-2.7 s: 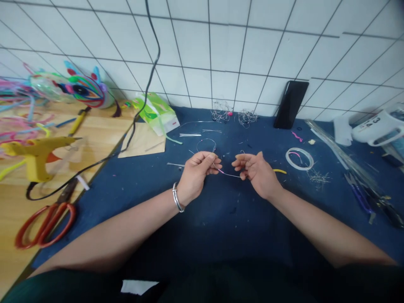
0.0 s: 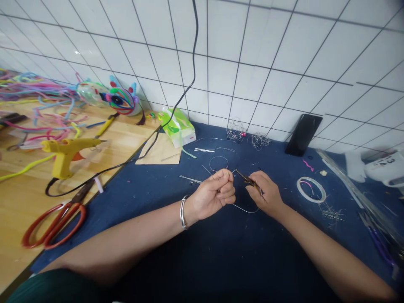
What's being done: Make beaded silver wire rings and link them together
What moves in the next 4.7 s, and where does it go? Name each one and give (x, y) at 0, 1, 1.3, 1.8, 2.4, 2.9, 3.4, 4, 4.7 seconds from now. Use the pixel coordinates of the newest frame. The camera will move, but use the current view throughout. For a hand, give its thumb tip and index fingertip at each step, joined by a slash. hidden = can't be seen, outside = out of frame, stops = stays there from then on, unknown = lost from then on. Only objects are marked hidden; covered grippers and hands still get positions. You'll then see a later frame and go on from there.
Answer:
silver wire with pink beads: (246, 210) (253, 214) (252, 212) (252, 212) (243, 192) (243, 189) (242, 204) (234, 201) (237, 204)
left hand: (229, 175)/(229, 181) (230, 180)/(233, 186) (229, 179)/(232, 184) (230, 179)/(233, 185) (233, 187)/(236, 190) (233, 191)/(235, 193) (228, 177)/(229, 181) (228, 183)/(233, 183) (233, 191)/(240, 186)
right hand: (248, 188)/(247, 184) (254, 182)/(252, 178) (251, 186)/(248, 183) (250, 187)/(249, 185) (252, 187)/(252, 177) (250, 186)/(248, 178) (247, 190)/(246, 180) (249, 185)/(242, 182) (246, 189)/(240, 185)

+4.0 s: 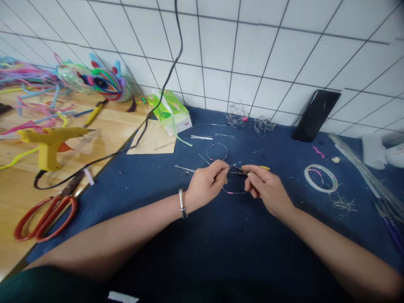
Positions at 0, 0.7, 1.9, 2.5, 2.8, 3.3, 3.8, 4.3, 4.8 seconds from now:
silver wire with pink beads: (233, 192) (236, 195) (239, 200) (239, 200) (239, 201) (238, 203) (238, 207) stops
left hand: (227, 173)/(231, 172) (232, 181)/(241, 176) (231, 182)/(240, 177) (231, 182)/(238, 177) (230, 183)/(240, 177) (229, 182)/(239, 178) (230, 183)/(238, 181) (228, 184)/(235, 185) (227, 183)/(235, 183)
right hand: (251, 174)/(243, 171) (247, 179)/(240, 175) (246, 181)/(240, 182) (247, 182)/(242, 185) (248, 182)/(244, 185) (246, 183)/(241, 184) (243, 184)/(240, 183) (243, 186)/(239, 185) (247, 184)/(243, 179)

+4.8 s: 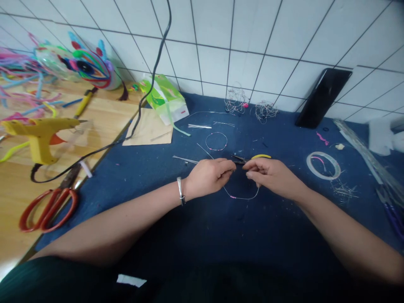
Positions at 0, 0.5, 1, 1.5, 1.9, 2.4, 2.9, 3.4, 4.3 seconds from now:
silver wire with pink beads: (240, 198) (239, 196) (241, 195) (239, 189) (238, 203) (238, 203) (237, 207) (241, 206) (228, 194)
yellow-handled pliers: (250, 161) (250, 161) (254, 165) (266, 164) (256, 170) (256, 171) (256, 173) (256, 173) (265, 167)
left hand: (228, 172)/(235, 172) (229, 167)/(235, 168) (231, 164)/(236, 165) (226, 161)/(231, 163) (233, 165)/(235, 166) (232, 165)/(235, 168) (233, 166)/(235, 170) (232, 166)/(235, 170) (230, 159)/(232, 162)
right hand: (248, 173)/(243, 168) (260, 172)/(251, 175) (259, 170)/(257, 163) (272, 168)/(265, 164) (259, 177)/(256, 170) (259, 178)/(254, 171) (258, 180)/(254, 173) (258, 180)/(254, 175) (267, 176)/(263, 167)

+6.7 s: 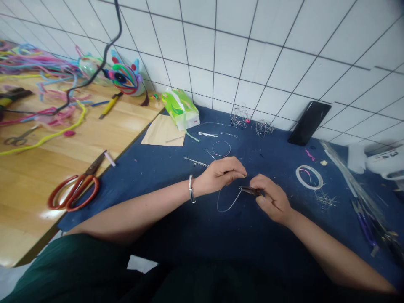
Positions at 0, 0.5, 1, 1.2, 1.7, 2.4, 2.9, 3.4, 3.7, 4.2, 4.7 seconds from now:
silver wire with pink beads: (227, 209) (227, 209) (226, 207) (225, 202) (230, 189) (229, 183) (239, 186) stops
yellow-handled pliers: (256, 192) (255, 194) (253, 193) (253, 191) (254, 180) (253, 174) (256, 171) stops
left hand: (243, 176)/(247, 178) (244, 177)/(246, 180) (243, 176)/(246, 179) (242, 173)/(243, 172) (235, 164)/(235, 166) (230, 157)/(229, 160) (238, 168)/(237, 171) (241, 171)/(239, 175) (240, 169)/(238, 174) (241, 171)/(242, 176) (243, 171)/(244, 176)
right hand: (257, 200)/(251, 193) (257, 202)/(249, 193) (255, 201)/(248, 192) (254, 198)/(248, 191) (255, 186)/(251, 182) (253, 181)/(253, 172) (248, 182)/(246, 187) (248, 180)/(249, 188) (248, 181)/(249, 188) (249, 179)/(243, 175) (250, 179)/(244, 175)

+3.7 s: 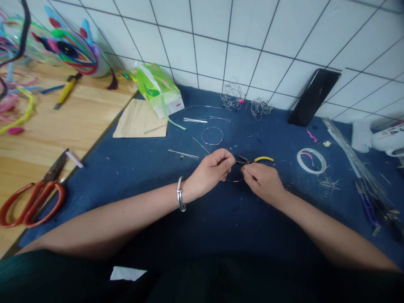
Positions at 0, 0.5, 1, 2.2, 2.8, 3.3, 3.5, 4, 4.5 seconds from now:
silver wire with pink beads: (235, 180) (236, 180) (238, 180) (237, 184) (239, 188) stops
left hand: (235, 160)/(233, 165) (236, 162)/(238, 168) (239, 161)/(240, 167) (241, 162)/(236, 169) (239, 165)/(238, 171) stops
right hand: (246, 172)/(247, 180) (246, 170)/(239, 165) (248, 170)/(240, 166) (245, 170)/(239, 165) (246, 172)/(241, 172) (246, 172)/(241, 167) (247, 169)/(242, 167) (247, 169)/(241, 168) (248, 169)/(242, 171)

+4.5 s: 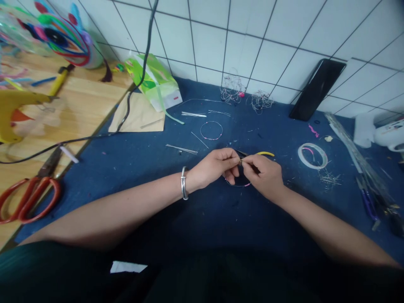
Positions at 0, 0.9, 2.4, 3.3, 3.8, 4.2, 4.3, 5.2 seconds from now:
silver wire with pink beads: (240, 185) (237, 188) (245, 166) (239, 178) (240, 172) (239, 170) (239, 170) (237, 181)
right hand: (248, 164)/(242, 166) (247, 167)/(244, 169) (257, 153)/(252, 153) (249, 163)/(244, 160) (249, 162)/(242, 159) (248, 163)/(241, 159) (248, 163)/(240, 159) (248, 167)/(241, 163)

